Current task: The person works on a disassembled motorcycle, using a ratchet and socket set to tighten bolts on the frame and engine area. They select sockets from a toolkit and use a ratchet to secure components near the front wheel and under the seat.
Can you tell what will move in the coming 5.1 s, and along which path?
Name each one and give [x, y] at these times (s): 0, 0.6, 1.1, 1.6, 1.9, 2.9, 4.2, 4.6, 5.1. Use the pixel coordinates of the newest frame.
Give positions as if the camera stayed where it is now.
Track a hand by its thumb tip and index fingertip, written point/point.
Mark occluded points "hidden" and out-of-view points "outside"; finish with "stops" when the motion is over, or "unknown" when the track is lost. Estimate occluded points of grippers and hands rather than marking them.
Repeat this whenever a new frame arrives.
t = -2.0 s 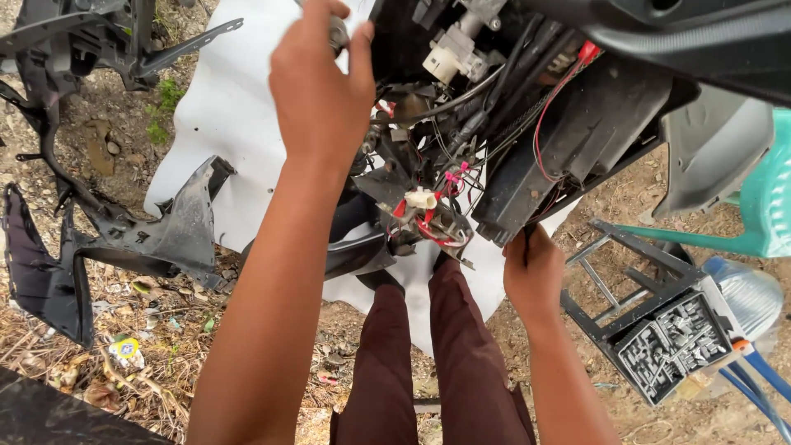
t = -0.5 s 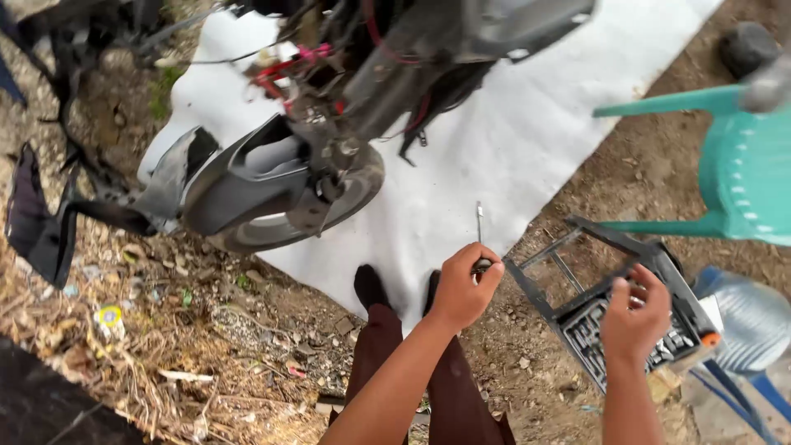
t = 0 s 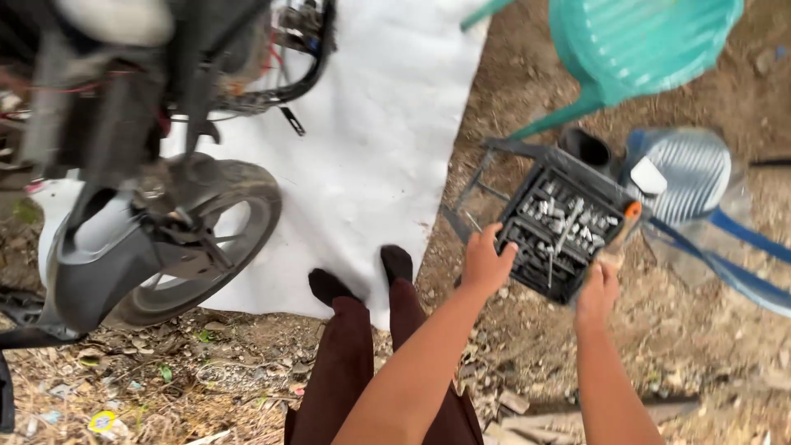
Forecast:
black socket set case: [559, 231] [589, 221] [534, 212] [425, 186] [372, 167] [355, 173] [350, 179] stops
ratchet wrench with extension: hidden hidden [462, 219] [357, 219] [322, 208] [314, 217] stops
small chrome bit socket: hidden hidden [466, 192] [356, 189] [317, 184] [314, 190] [312, 187] [313, 186] [318, 183]
left hand: [515, 247]/[503, 231] [533, 223]/[532, 208] [476, 224]/[477, 207] [372, 216]/[370, 201] [332, 206]/[327, 196] [331, 217]/[326, 205] [328, 220]/[326, 212] stops
right hand: [596, 267]/[592, 261] [626, 245]/[632, 240] [582, 229]/[587, 222] [473, 183]/[477, 174] [412, 159]/[414, 150] [388, 155]/[385, 150] [325, 168]/[319, 162] stops

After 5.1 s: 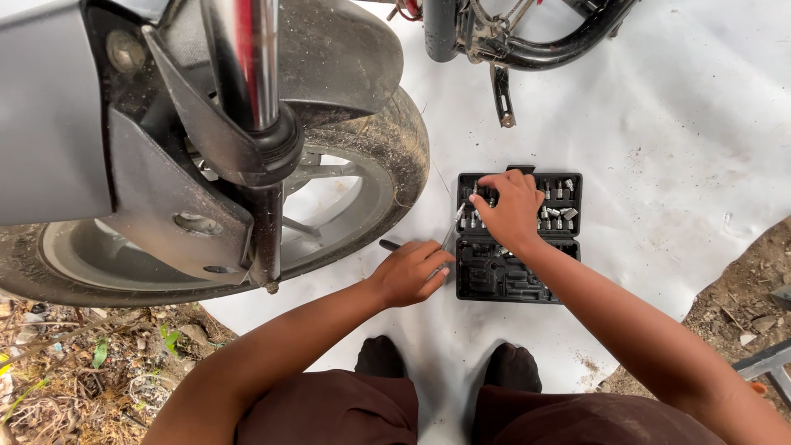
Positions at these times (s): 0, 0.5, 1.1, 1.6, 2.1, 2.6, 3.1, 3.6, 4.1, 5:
ratchet wrench with extension: [424, 257] [417, 255] [407, 251] [411, 274] [416, 300] [403, 283] [410, 273] [410, 276] stops
small chrome bit socket: [461, 211] [462, 240] [462, 247] [479, 227] [497, 206] [516, 184] [514, 183] hidden hidden hidden
left hand: [442, 272]/[449, 260] [434, 274]/[441, 259] [457, 251]/[449, 258] [444, 252]/[440, 272] [455, 268]/[454, 283] [430, 242]/[431, 259] [428, 236]/[444, 240] [429, 242]/[445, 244] [430, 245]/[445, 249] [430, 246]/[444, 251]
right hand: [476, 197]/[483, 185] [463, 238]/[463, 240] [462, 240]/[464, 247] [446, 265]/[454, 258] [464, 273]/[473, 268] [516, 181]/[523, 184] [513, 188]/[516, 180] [494, 211]/[496, 199] [520, 209]/[517, 197] [496, 210]/[514, 205]

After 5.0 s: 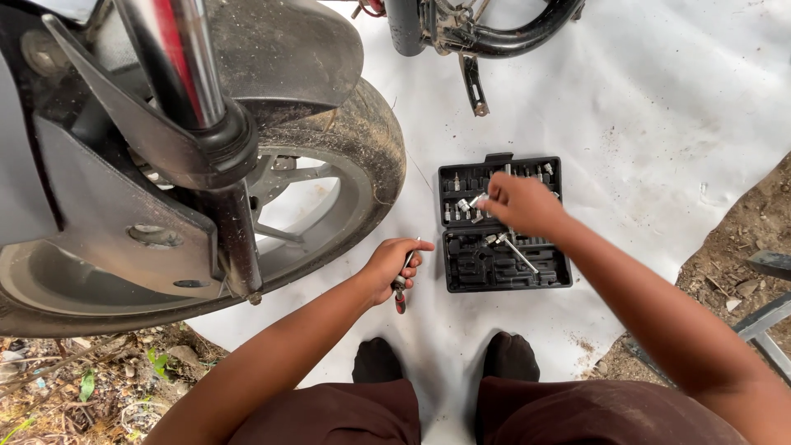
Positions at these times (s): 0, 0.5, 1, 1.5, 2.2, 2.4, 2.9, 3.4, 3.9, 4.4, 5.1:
long chrome extension bar: [515, 203] [515, 203] [520, 219] [543, 216] [544, 211] [544, 211] [544, 211] [544, 211] [556, 196] [534, 196] [534, 196]
right hand: [479, 204]/[497, 198] [485, 179]/[488, 172] [513, 207]/[510, 200] [521, 192]/[512, 184] [501, 195]/[504, 190] [508, 181]/[497, 176] [500, 175]/[503, 172] [536, 160]/[535, 155] [542, 175]/[547, 163] [554, 168]/[548, 162] [520, 170]/[513, 163]

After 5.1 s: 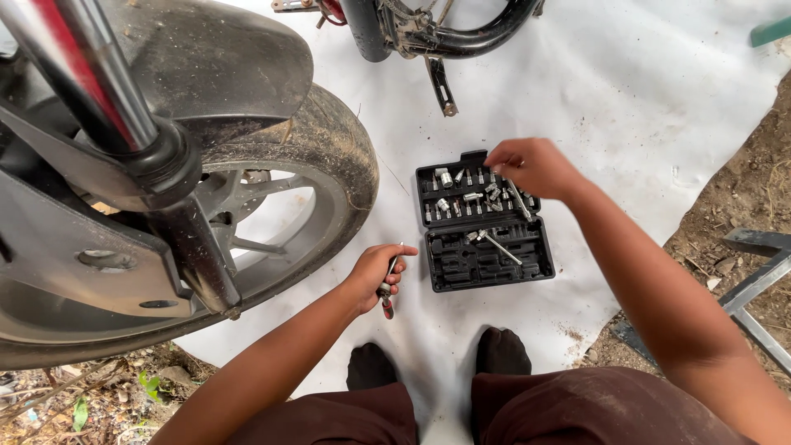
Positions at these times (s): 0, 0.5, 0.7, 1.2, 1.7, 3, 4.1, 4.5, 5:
right hand: [499, 168]/[492, 161] [464, 188]/[459, 179] [442, 192]/[448, 175] [462, 196]/[441, 181] [429, 194]/[438, 188] [430, 198]/[436, 193] [473, 170]/[470, 163] [445, 220]/[433, 201] [441, 215]/[435, 183]

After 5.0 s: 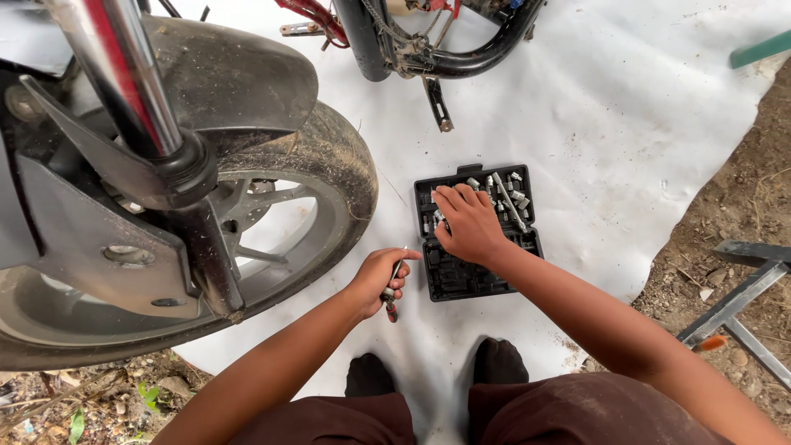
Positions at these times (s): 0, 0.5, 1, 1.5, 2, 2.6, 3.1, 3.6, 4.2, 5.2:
right hand: [445, 222]/[438, 192] [515, 189]/[494, 175] [526, 185]/[512, 176] [533, 177]/[525, 173] [521, 185]/[520, 178] [515, 184]/[521, 184] [518, 190]/[525, 186] [517, 191]/[521, 184] [518, 184]/[522, 176] [490, 241]/[491, 233]

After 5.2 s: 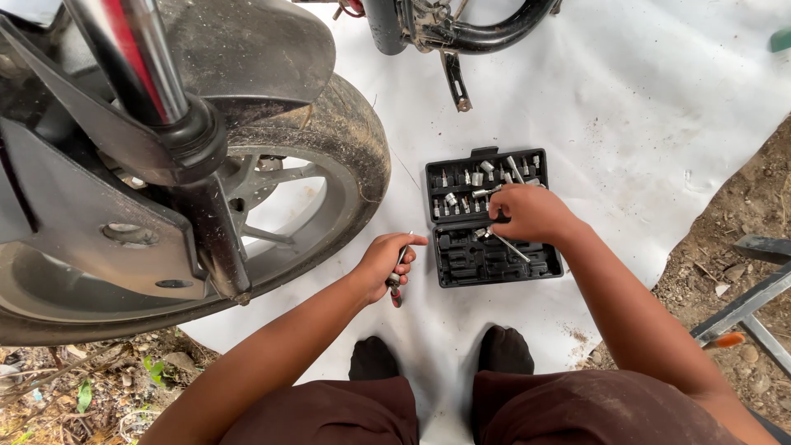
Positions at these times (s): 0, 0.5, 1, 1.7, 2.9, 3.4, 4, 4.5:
long chrome extension bar: [517, 173] [517, 173] [517, 173] [517, 173] [517, 173] [528, 185] [515, 189] [515, 189]
thin chrome sliding T-bar: [509, 246] [517, 235] [524, 225] stops
right hand: [496, 225]/[497, 217] [499, 231]/[496, 219] [443, 235]/[444, 232] [448, 234]/[448, 229] [457, 228]/[450, 225] [534, 191]/[541, 173] [534, 189]/[544, 168] [559, 190]/[537, 187]

